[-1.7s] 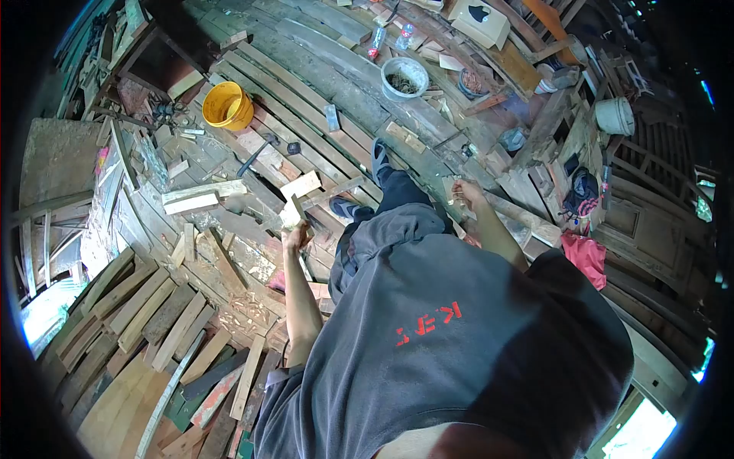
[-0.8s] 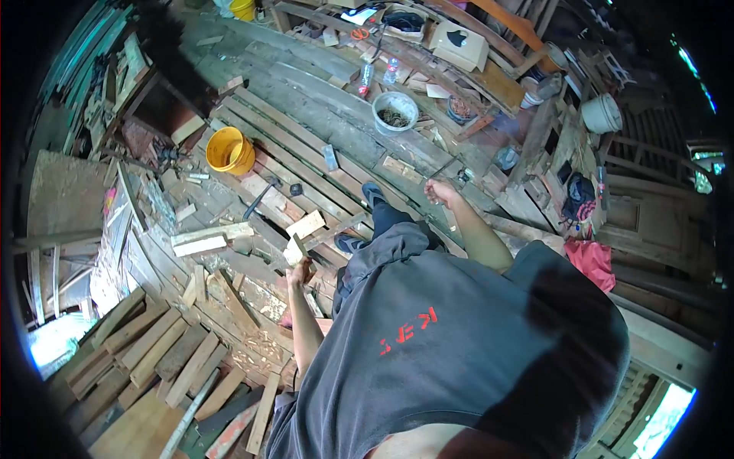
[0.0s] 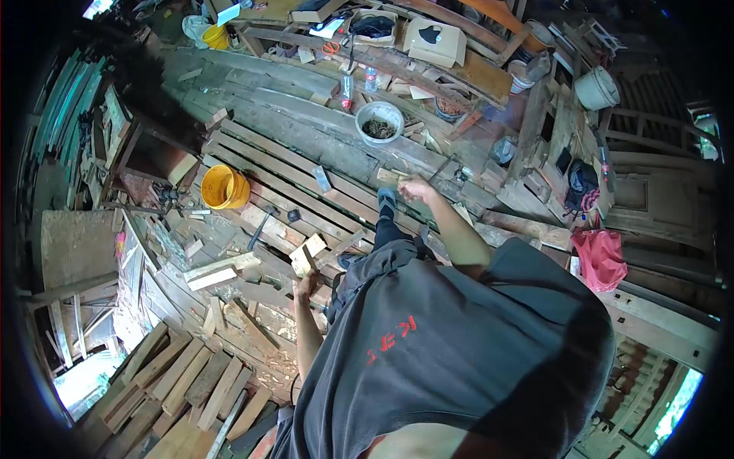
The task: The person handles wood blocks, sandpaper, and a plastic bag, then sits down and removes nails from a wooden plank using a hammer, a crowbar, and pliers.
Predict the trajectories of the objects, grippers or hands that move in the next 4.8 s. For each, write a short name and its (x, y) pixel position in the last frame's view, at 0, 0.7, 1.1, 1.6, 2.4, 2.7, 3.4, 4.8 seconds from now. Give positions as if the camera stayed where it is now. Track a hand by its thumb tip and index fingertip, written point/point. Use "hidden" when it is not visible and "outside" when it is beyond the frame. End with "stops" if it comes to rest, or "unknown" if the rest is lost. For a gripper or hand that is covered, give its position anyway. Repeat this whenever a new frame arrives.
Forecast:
pale wood block: (304, 263) (324, 183) (429, 127) (458, 172) (426, 196) (437, 212) (446, 212) (385, 262)
left hand: (315, 272)/(313, 273) (328, 197)/(328, 199) (419, 145)/(417, 130) (445, 178)/(463, 167) (428, 183)/(439, 181) (430, 170)/(438, 169) (428, 155)/(433, 154) (413, 146)/(413, 146)
right hand: (400, 185)/(399, 189) (434, 155)/(434, 162) (476, 166)/(471, 171) (473, 194)/(465, 193) (433, 218)/(430, 216) (432, 228)/(432, 231) (442, 227)/(440, 231) (387, 260)/(378, 277)

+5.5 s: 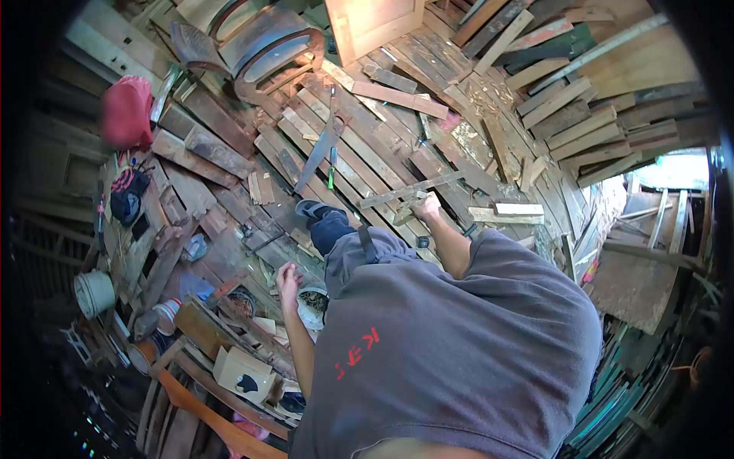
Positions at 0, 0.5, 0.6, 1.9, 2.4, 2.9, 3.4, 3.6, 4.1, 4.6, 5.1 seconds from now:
pale wood block: (411, 208) (417, 199) (415, 193) (329, 76) (315, 81) (302, 86) (279, 118) (251, 142) (212, 245) (225, 272) (230, 253)
left hand: (290, 265)/(291, 262) (285, 253)/(284, 251) (284, 253)/(285, 251) (306, 95)/(313, 103) (302, 91)/(303, 94) (285, 95)/(288, 98) (275, 135)/(269, 138) (239, 167)/(242, 164) (201, 274)/(203, 265) (218, 302)/(220, 294) (226, 284)/(234, 278)
right hand: (409, 207)/(425, 199) (419, 196)/(437, 188) (418, 189)/(436, 182) (347, 59)/(344, 59) (339, 65)/(329, 65) (318, 65)/(317, 70) (289, 92)/(295, 96) (264, 109)/(269, 114) (226, 119)/(233, 124) (176, 148)/(183, 152) (155, 170)/(154, 164)

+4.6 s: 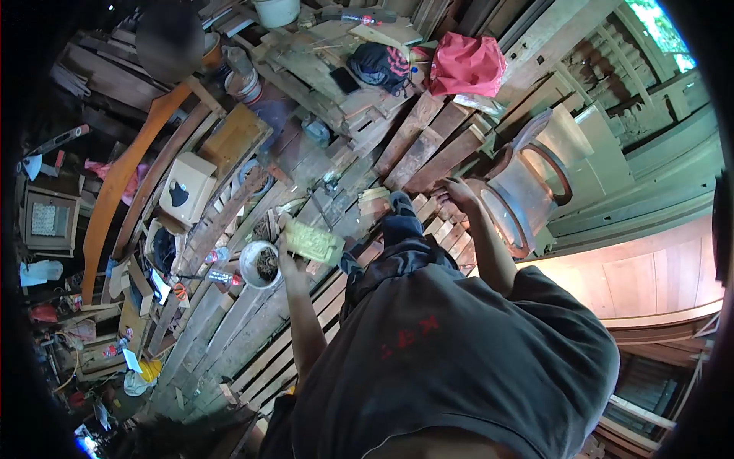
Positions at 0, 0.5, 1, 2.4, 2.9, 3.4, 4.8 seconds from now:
pale wood block: (313, 242) (328, 234) (351, 237) (297, 268) (296, 257) (308, 254) (255, 358)
left hand: (282, 237)/(288, 230) (298, 237)/(302, 237) (332, 250)/(324, 246) (267, 265)/(272, 262) (266, 250)/(270, 246) (282, 248)/(284, 246) (236, 374)/(238, 360)
right hand: (440, 180)/(434, 187) (412, 123)/(416, 117) (378, 140)/(379, 135) (439, 242)/(439, 247) (436, 273)/(434, 279) (446, 279)/(442, 283) (399, 286)/(400, 289)

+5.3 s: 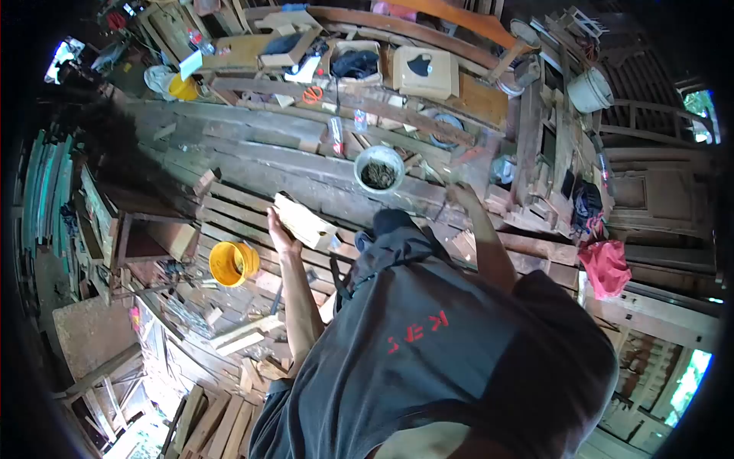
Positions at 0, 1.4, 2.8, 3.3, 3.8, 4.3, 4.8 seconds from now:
pale wood block: (304, 223) (275, 217) (231, 140) (259, 99) (273, 86) (276, 80) (276, 80)
black cloth face mask: (419, 65) (419, 65) (419, 65) (419, 65) (419, 65) (421, 65) (301, 71)
left hand: (270, 209)/(285, 203) (241, 209)/(250, 203) (211, 135)/(218, 134) (243, 98)/(248, 100) (260, 88)/(261, 89) (258, 89)/(259, 90) (269, 91)/(275, 91)
right hand: (449, 186)/(447, 188) (415, 176)/(415, 181) (334, 138)/(335, 146) (336, 135)/(335, 142) (392, 74)/(401, 77) (401, 68)/(410, 67) (310, 66)/(312, 65)

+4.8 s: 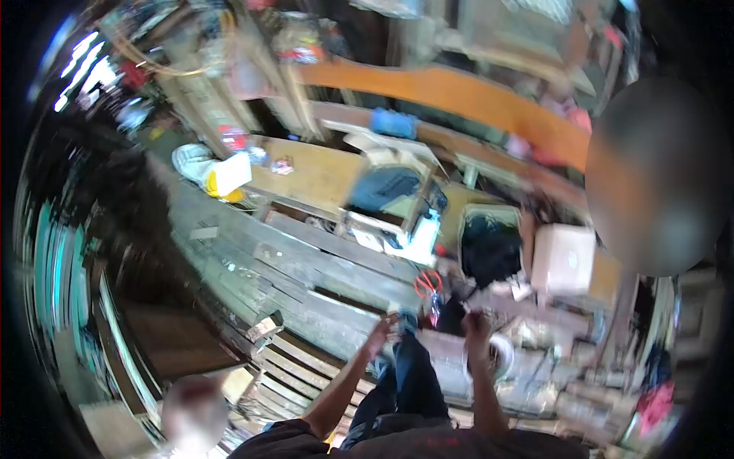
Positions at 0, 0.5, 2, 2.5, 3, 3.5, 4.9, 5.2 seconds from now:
black cloth face mask: (452, 316) (302, 387) hidden hidden outside outside hidden hidden
left hand: (388, 323)/(395, 318) (263, 375)/(280, 370) unknown
right hand: (471, 318)/(473, 315) (314, 369)/(313, 361) unknown

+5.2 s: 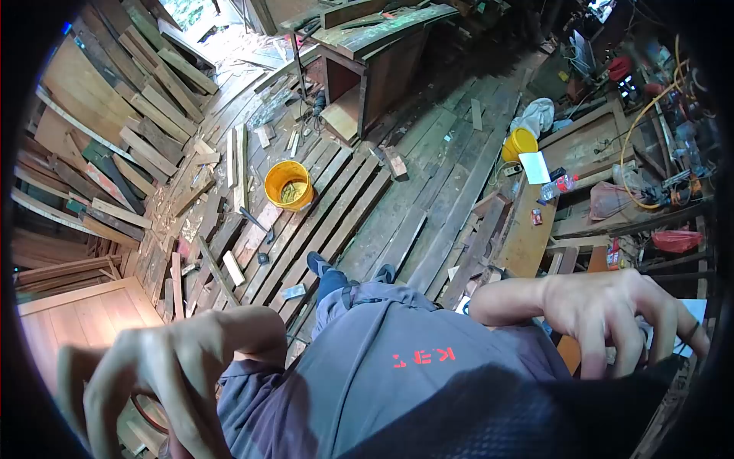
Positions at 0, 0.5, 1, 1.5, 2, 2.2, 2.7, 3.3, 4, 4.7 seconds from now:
right hand: (677, 342)/(690, 358) (668, 378)/(652, 427) unknown

